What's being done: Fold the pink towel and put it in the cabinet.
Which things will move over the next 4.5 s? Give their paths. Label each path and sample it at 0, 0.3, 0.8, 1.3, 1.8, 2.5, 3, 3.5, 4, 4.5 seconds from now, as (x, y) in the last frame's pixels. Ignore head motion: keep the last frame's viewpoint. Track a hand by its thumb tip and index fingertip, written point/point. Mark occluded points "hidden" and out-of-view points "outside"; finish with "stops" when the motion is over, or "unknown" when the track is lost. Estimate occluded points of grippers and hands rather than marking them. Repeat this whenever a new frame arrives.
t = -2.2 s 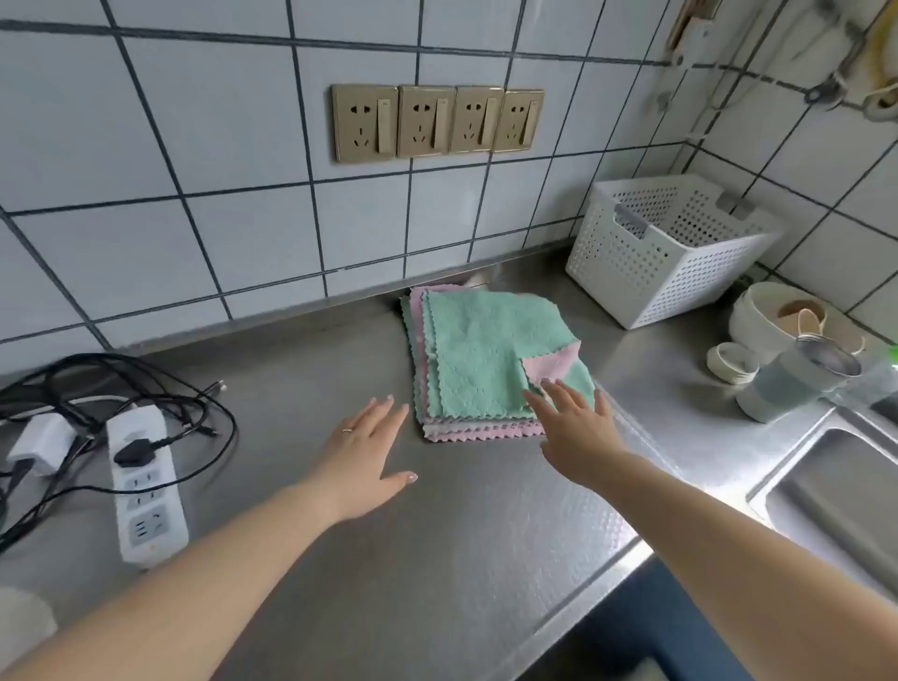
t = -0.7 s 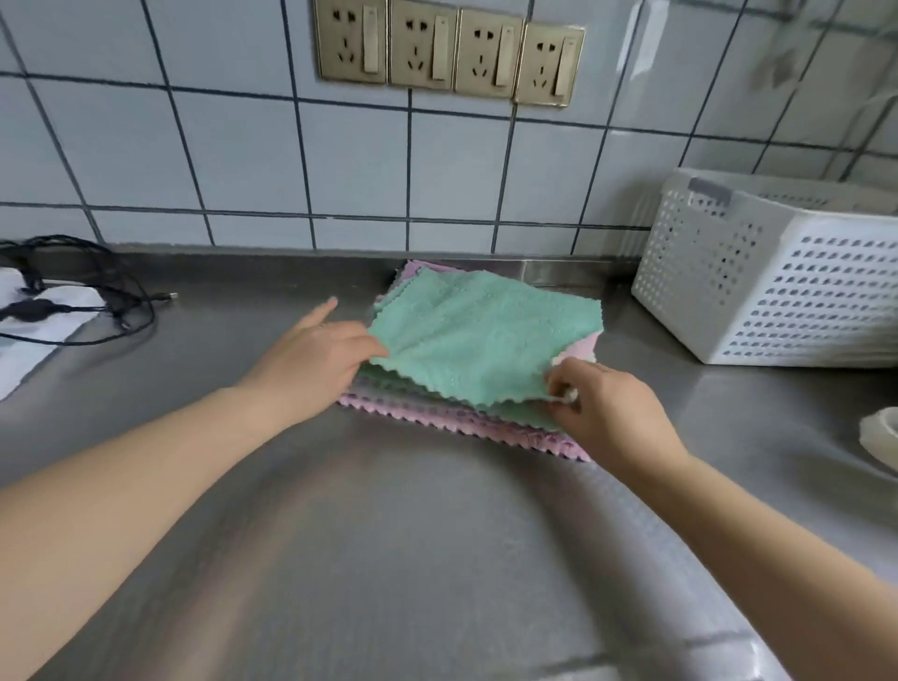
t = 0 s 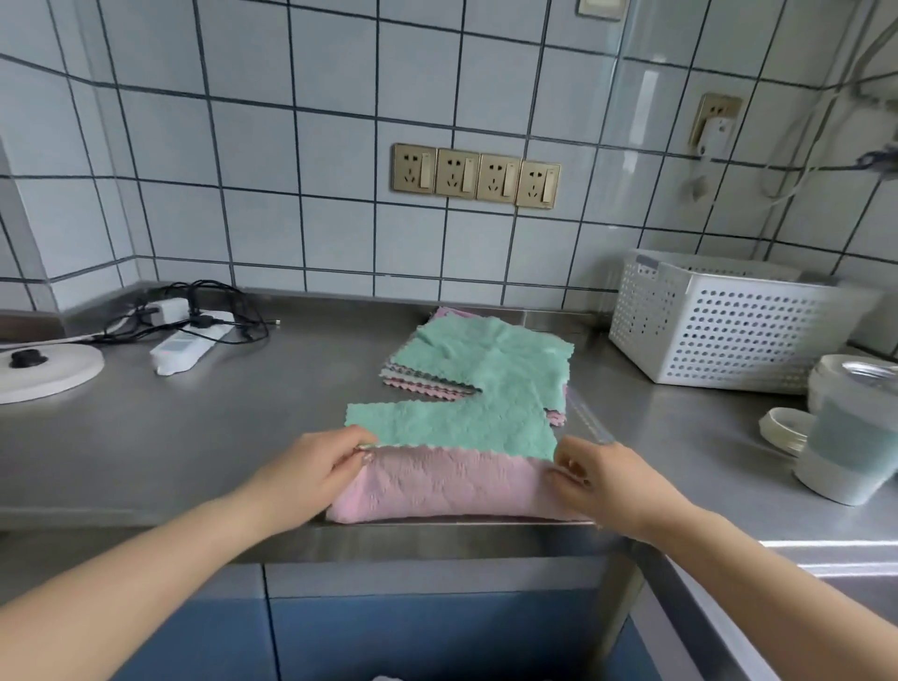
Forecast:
pink and green towel: (456, 456) (460, 461) (456, 438) (451, 436) (443, 432) (444, 436) (439, 436) (373, 483) stops
left hand: (362, 449)/(383, 443) (355, 470)/(368, 415) (339, 421)/(376, 422) (374, 431)/(363, 390) (395, 409)/(388, 368) (403, 443)/(397, 409) (412, 474)/(427, 475) (295, 453)/(311, 459) (293, 550)/(346, 512) (295, 530)/(357, 508)
right hand: (547, 472)/(572, 480) (560, 475)/(540, 448) (525, 390)/(525, 389) (516, 388)/(513, 380) (492, 398)/(490, 380) (475, 434)/(486, 406) (444, 401)/(441, 405) (415, 438)/(404, 438) (447, 503)/(431, 498) (451, 503)/(439, 501)

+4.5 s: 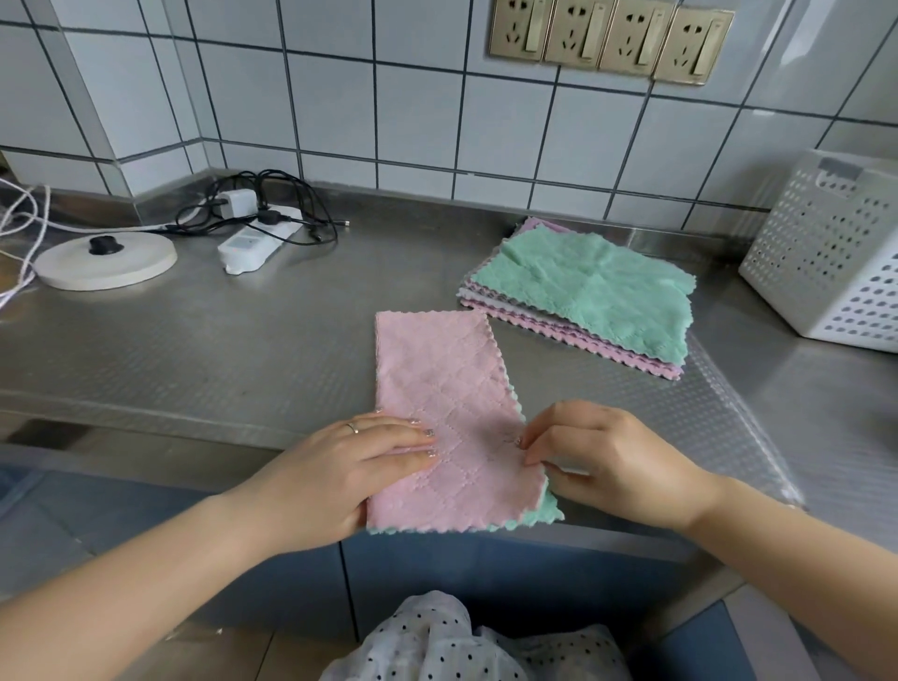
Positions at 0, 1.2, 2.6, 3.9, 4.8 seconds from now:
pink and green towel: (452, 421) (457, 429) (446, 352) (445, 348) (456, 285)
left hand: (363, 467)/(430, 451) (369, 470)/(437, 427) (410, 355)/(403, 317) (404, 330)/(398, 301) (422, 280)/(431, 240)
right hand: (539, 463)/(526, 460) (556, 494)/(504, 445) (487, 318)/(470, 315) (481, 334)/(507, 287) (482, 273)/(496, 255)

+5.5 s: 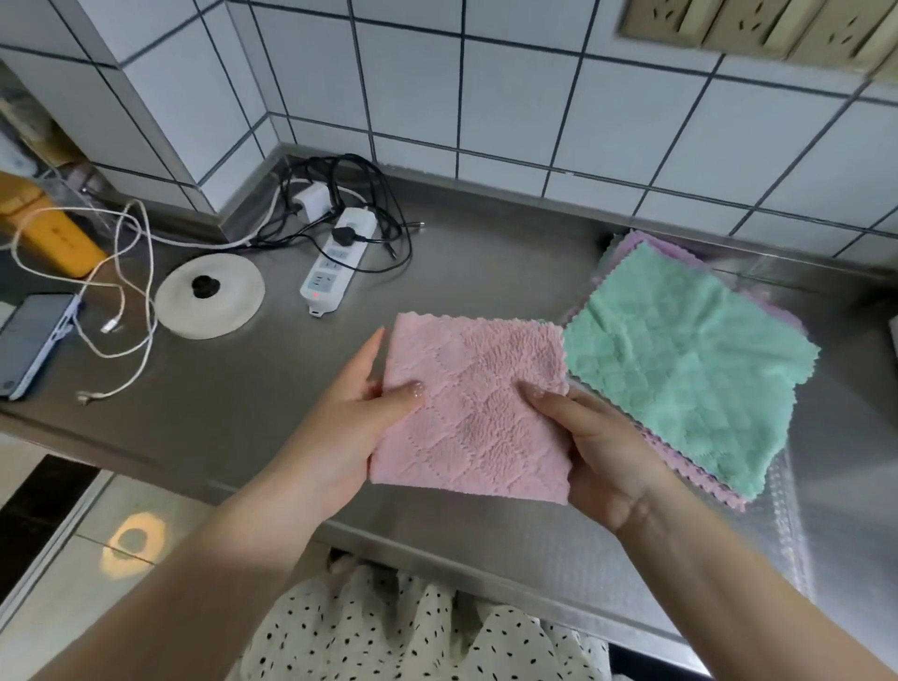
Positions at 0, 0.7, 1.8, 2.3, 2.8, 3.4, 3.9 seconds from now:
pink and green towel: (474, 407) (213, 471) hidden hidden hidden hidden hidden
left hand: (422, 391)/(411, 331) (184, 428)/(243, 431) unknown
right hand: (519, 395)/(499, 391) (212, 495)/(243, 479) unknown

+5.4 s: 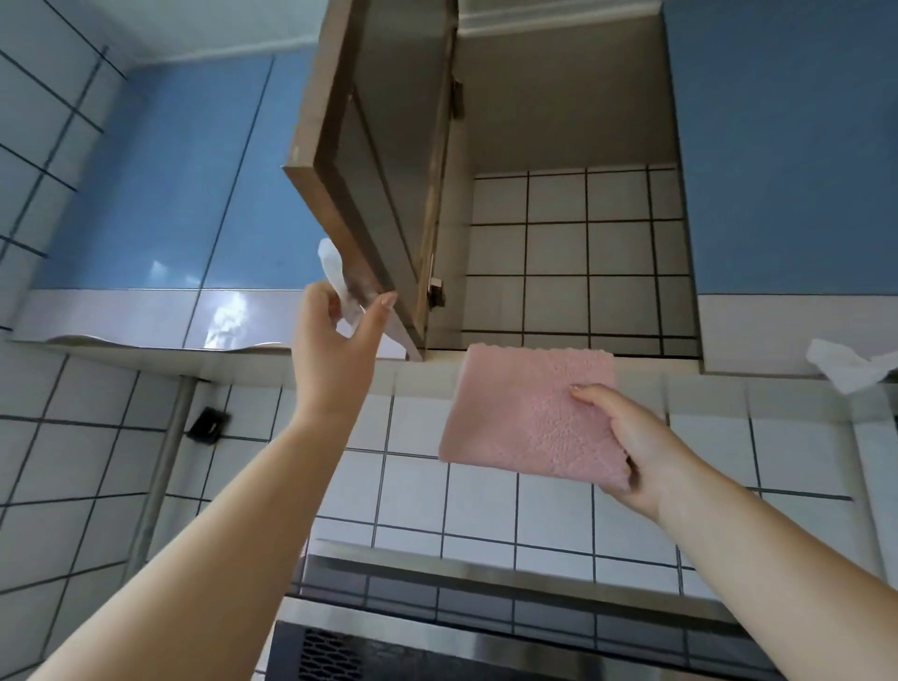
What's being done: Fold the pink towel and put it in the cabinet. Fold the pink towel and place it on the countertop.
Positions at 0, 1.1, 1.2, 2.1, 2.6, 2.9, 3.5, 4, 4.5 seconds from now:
pink and green towel: (533, 414) (512, 382) (517, 363) (504, 331) (503, 345) (504, 346) hidden hidden hidden
blue cabinet door: (382, 154) (327, 189) (327, 189) (327, 189) (327, 189) (327, 189) (327, 189) (327, 189) hidden
left hand: (385, 294)/(359, 306) (445, 373)/(433, 340) (466, 359)/(457, 323) (466, 334)/(468, 317) (495, 333)/(491, 333) (487, 341)/(488, 343) (485, 324)/(497, 313) (401, 468)/(421, 446) unknown
right hand: (563, 389)/(553, 394) (538, 361)/(529, 365) (540, 345)/(535, 352) (529, 335)/(528, 332) (524, 345)/(522, 347) (527, 344)/(521, 346) (541, 307)/(531, 309) (463, 434)/(448, 434) unknown

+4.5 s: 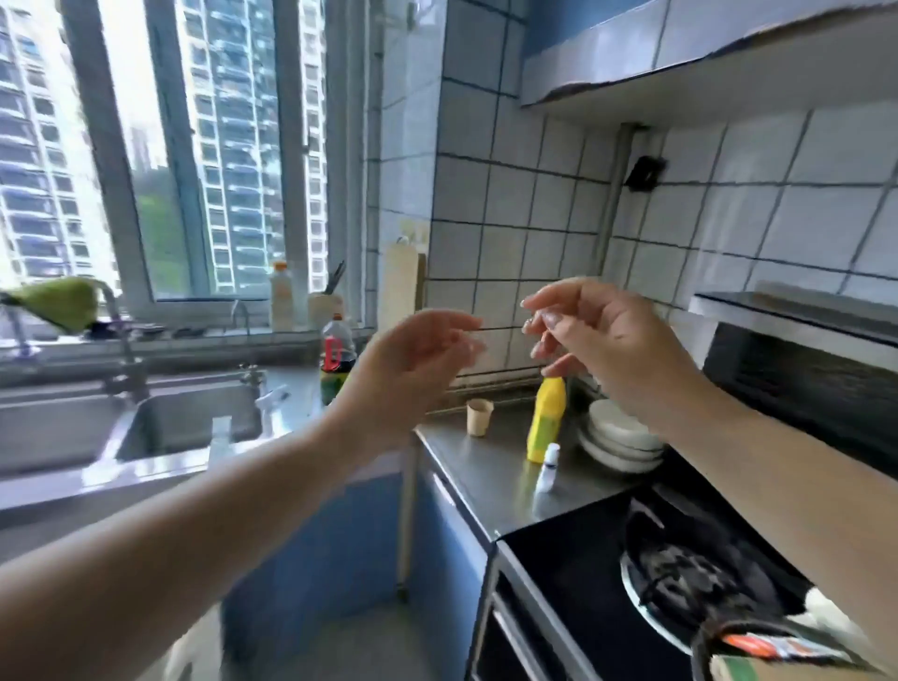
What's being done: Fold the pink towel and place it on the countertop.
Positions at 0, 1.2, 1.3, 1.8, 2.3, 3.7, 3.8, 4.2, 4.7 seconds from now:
left hand: (473, 355)/(486, 332) outside outside unknown
right hand: (541, 318)/(521, 314) outside outside outside outside outside outside outside outside

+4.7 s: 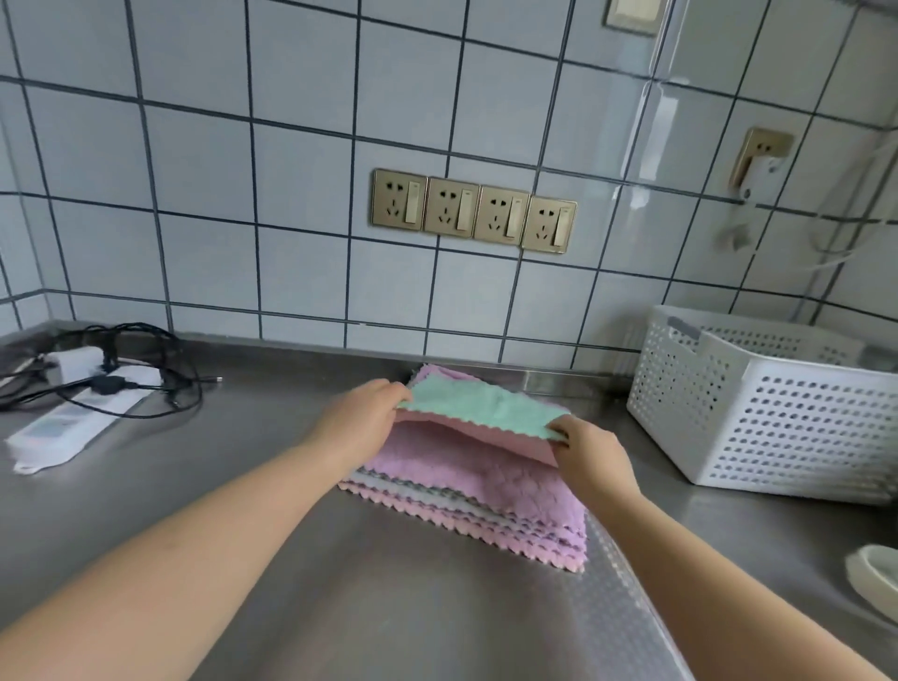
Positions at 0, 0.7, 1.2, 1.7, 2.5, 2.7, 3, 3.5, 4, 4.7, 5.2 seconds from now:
pink and green towel: (484, 411) (422, 622) (431, 646) (438, 595) (430, 599) (432, 600) (424, 603) (431, 600) (413, 603) outside outside
left hand: (384, 403)/(405, 392) outside (259, 621)/(256, 600) (295, 555)/(326, 520) (370, 587)/(377, 516) (380, 599)/(371, 524) (357, 593)/(345, 522) (428, 606)/(424, 544) outside/(456, 667) outside outside
right hand: (559, 443)/(546, 428) (517, 629)/(529, 655) (569, 609)/(582, 637) (554, 551)/(575, 570) (453, 594)/(447, 539) (406, 617)/(413, 544) (484, 621)/(490, 534) (439, 597)/(442, 547) (452, 555)/(427, 532) (425, 604)/(420, 599) outside

